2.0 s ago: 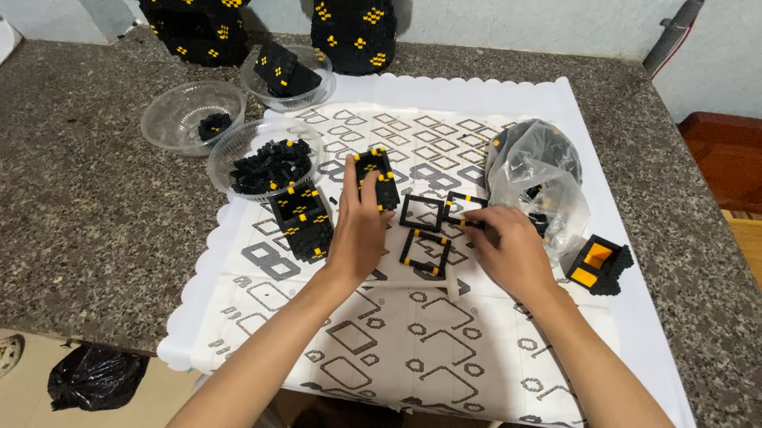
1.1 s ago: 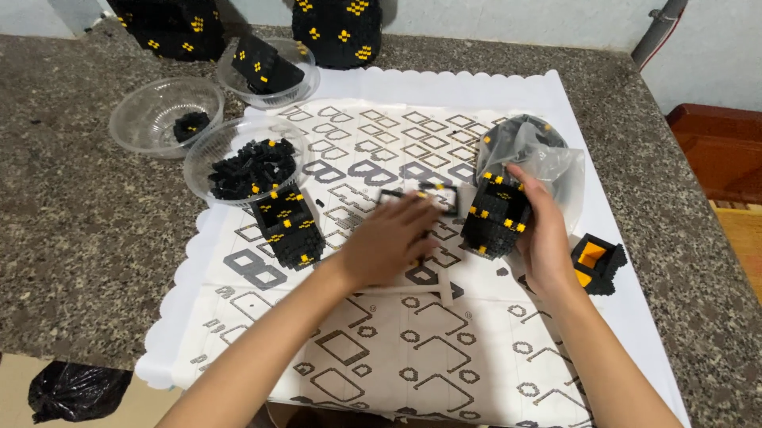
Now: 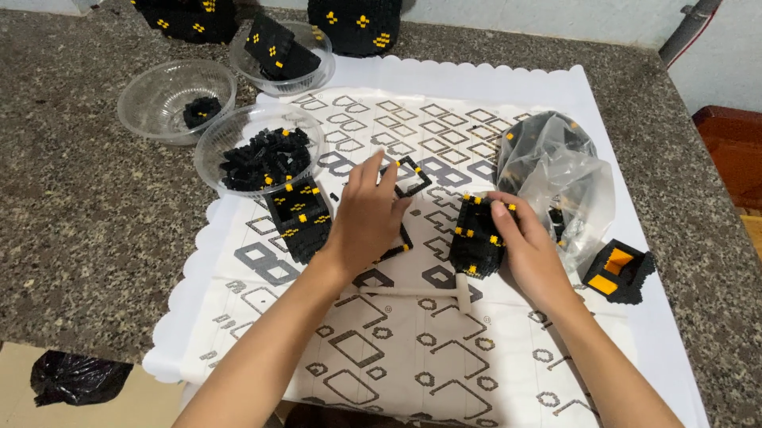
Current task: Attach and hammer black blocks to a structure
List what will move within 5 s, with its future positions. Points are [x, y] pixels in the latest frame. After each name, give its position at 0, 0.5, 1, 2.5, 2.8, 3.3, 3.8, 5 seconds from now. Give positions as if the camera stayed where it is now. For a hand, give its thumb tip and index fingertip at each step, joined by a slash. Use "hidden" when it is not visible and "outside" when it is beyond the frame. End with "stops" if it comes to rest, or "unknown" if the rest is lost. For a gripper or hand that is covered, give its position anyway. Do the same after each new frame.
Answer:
black and yellow hollow block structure: [480, 235] [479, 230] [472, 239] [435, 255] [434, 261] [438, 256] [437, 257] [461, 249]
small white hammer: [436, 292] [436, 292] [436, 292] [436, 292] [436, 292] [436, 292] [436, 292] [484, 259]
black and yellow square block frame: [398, 241] [398, 241] [397, 231] [425, 197] [435, 214] [441, 235] [440, 235] [482, 241]
left hand: [408, 195]/[396, 166] [374, 213]/[383, 210] [397, 248]/[391, 237] [429, 219]/[438, 208] [439, 234]/[442, 229] [447, 255]/[449, 248] [446, 257]/[445, 254] [448, 260]/[457, 236]
right hand: [497, 200]/[489, 192] [461, 234]/[498, 185] [452, 243]/[483, 190] [421, 300]/[452, 205] [441, 292]/[451, 211] [450, 279]/[452, 220] [454, 275]/[459, 208] [459, 268]/[464, 250]

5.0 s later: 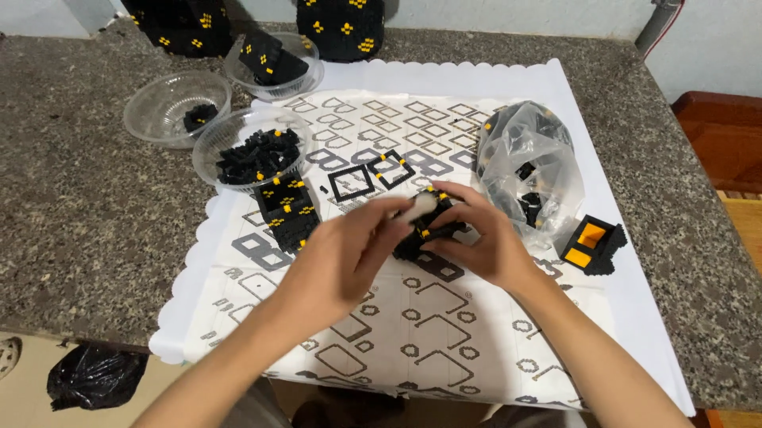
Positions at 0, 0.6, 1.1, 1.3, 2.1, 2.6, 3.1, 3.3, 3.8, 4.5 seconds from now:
small white hammer: [414, 210] [415, 207] [420, 208] [420, 208] [409, 210] [399, 208] [409, 213] [409, 217] [412, 213] [418, 209]
left hand: [400, 224]/[412, 205] [422, 245]/[403, 223] [423, 234]/[406, 221] [422, 236]/[405, 221] [401, 216]/[403, 220] [389, 216]/[401, 211] [390, 220]/[406, 204] [402, 214]/[410, 194] [396, 221]/[408, 202] [397, 221]/[410, 195]
right hand: [428, 243]/[431, 226] [434, 247]/[431, 198] [440, 243]/[429, 180] [440, 239]/[425, 184] [438, 241]/[432, 229] [437, 239]/[433, 227] [436, 251]/[432, 188] [434, 255]/[433, 190] [435, 262]/[431, 194] [428, 267]/[421, 185]

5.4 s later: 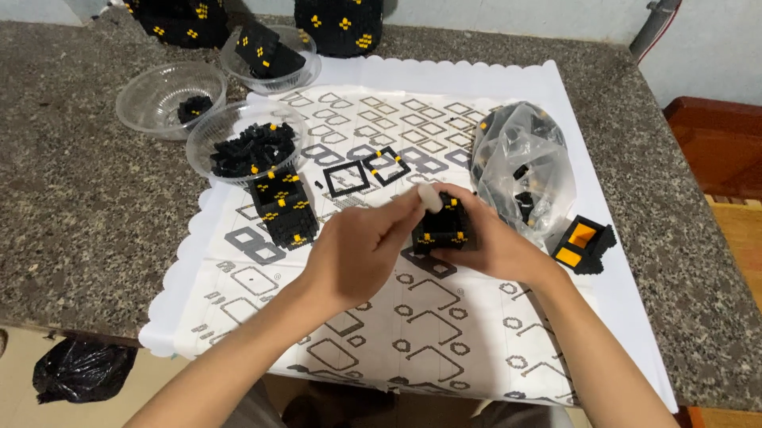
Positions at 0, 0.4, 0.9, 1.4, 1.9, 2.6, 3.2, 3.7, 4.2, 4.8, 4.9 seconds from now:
black and yellow hollow block structure: [441, 225] [434, 226] [431, 234] [433, 236] [434, 230] [438, 232] [437, 231] [421, 233] [419, 232] [424, 238] [421, 238]
small white hammer: [426, 200] [423, 226] [430, 209] [425, 207] [414, 215] [423, 222] [434, 220] [418, 229] [413, 224] [416, 209] [420, 195]
left hand: [411, 210]/[419, 191] [408, 228]/[418, 217] [415, 219]/[424, 199] [415, 216]/[417, 198] [404, 225]/[412, 207] [414, 227]/[423, 215] [423, 229]/[431, 213] [406, 235]/[409, 229] [400, 220]/[403, 215] [400, 210]/[407, 198] [405, 212]/[409, 204]
right hand: [427, 256]/[424, 184] [426, 262]/[426, 189] [432, 271]/[429, 193] [435, 270]/[433, 186] [428, 267]/[424, 189] [427, 272]/[426, 187] [426, 278]/[433, 176] [439, 254]/[426, 206] [431, 252]/[424, 218] [424, 260]/[426, 224] [425, 273]/[422, 211]

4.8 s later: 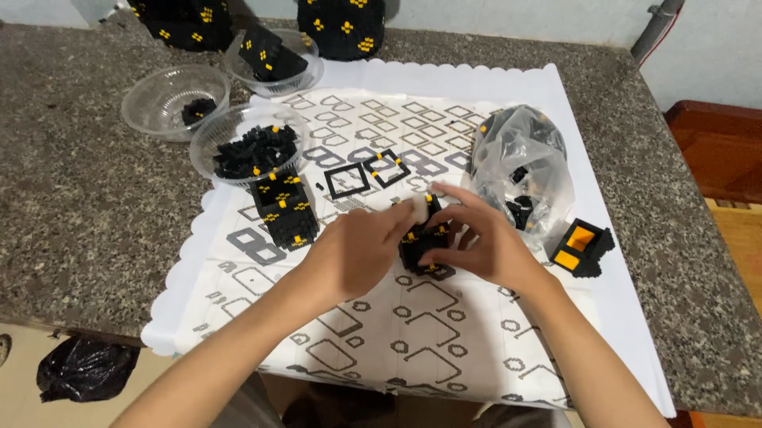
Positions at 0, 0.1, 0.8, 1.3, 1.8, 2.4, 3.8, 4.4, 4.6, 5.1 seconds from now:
black and yellow hollow block structure: [425, 240] [423, 240] [433, 240] [436, 235] [426, 236] [423, 235] [443, 201] [449, 195] [452, 192] [457, 187]
small white hammer: [417, 212] [421, 197] [446, 207] [450, 201] [419, 194] [406, 215] hidden hidden hidden hidden
left hand: [401, 212]/[409, 200] [406, 214]/[411, 206] [431, 216]/[440, 213] [441, 213]/[443, 196] [408, 232]/[417, 218] [405, 229]/[414, 221] [436, 248]/[442, 230] [437, 191]/[444, 183] [442, 202]/[447, 181] [431, 181]/[436, 168]
right hand: [425, 262]/[428, 226] [426, 275]/[424, 213] [421, 275]/[432, 213] [419, 280]/[428, 217] [418, 275]/[422, 199] [417, 275]/[418, 203] [435, 227]/[453, 182] [467, 200]/[464, 153] [476, 190]/[466, 157] [492, 174]/[475, 152]

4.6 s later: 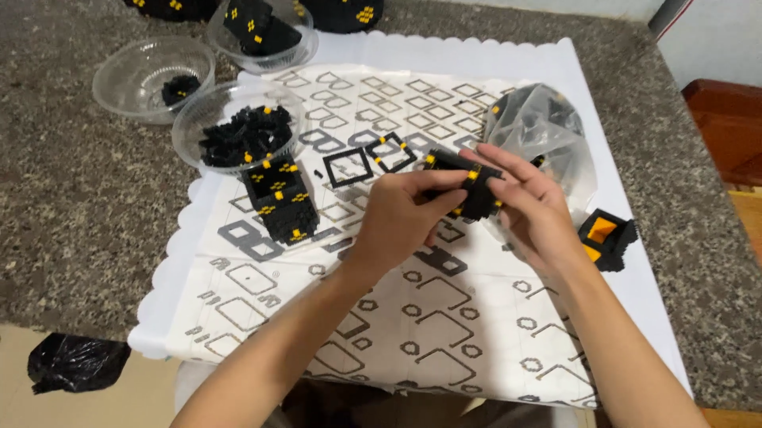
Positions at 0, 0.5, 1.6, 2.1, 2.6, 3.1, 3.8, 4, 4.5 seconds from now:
left hand: [454, 196]/[460, 172] [442, 172]/[447, 158] [438, 177]/[450, 162] [437, 176]/[447, 161] [440, 178]/[450, 166] [445, 172]/[450, 170] [445, 168]/[449, 164] [442, 168]/[449, 169] [438, 169]/[444, 174]
right hand: [492, 182]/[480, 145] [512, 165]/[491, 139] [519, 165]/[473, 153] [514, 164]/[472, 148] [514, 166]/[478, 146] [513, 170]/[481, 147] [510, 170]/[481, 145] [511, 166]/[481, 146] [496, 170]/[477, 150]

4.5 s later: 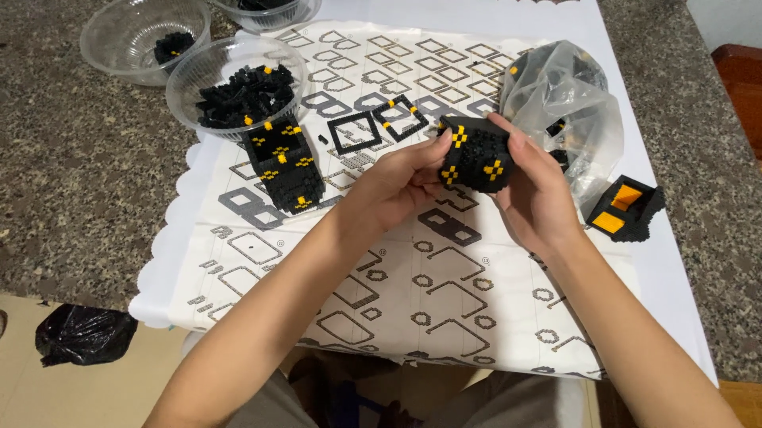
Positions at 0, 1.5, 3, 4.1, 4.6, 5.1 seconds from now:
black and yellow hollow block structure: [475, 153] [494, 146] [444, 172] stops
small white hammer: hidden hidden hidden [458, 131] [439, 147] [437, 148]
left hand: [450, 136]/[455, 144] [464, 136]/[472, 130] [375, 183]/[383, 186] [438, 133]/[465, 130] [426, 144]/[449, 144] [423, 150]/[448, 141]
right hand: [514, 136]/[492, 116] [552, 117]/[499, 110] [458, 179]/[453, 167] [456, 182]/[455, 171] [450, 179]/[440, 167] [452, 174]/[442, 164]

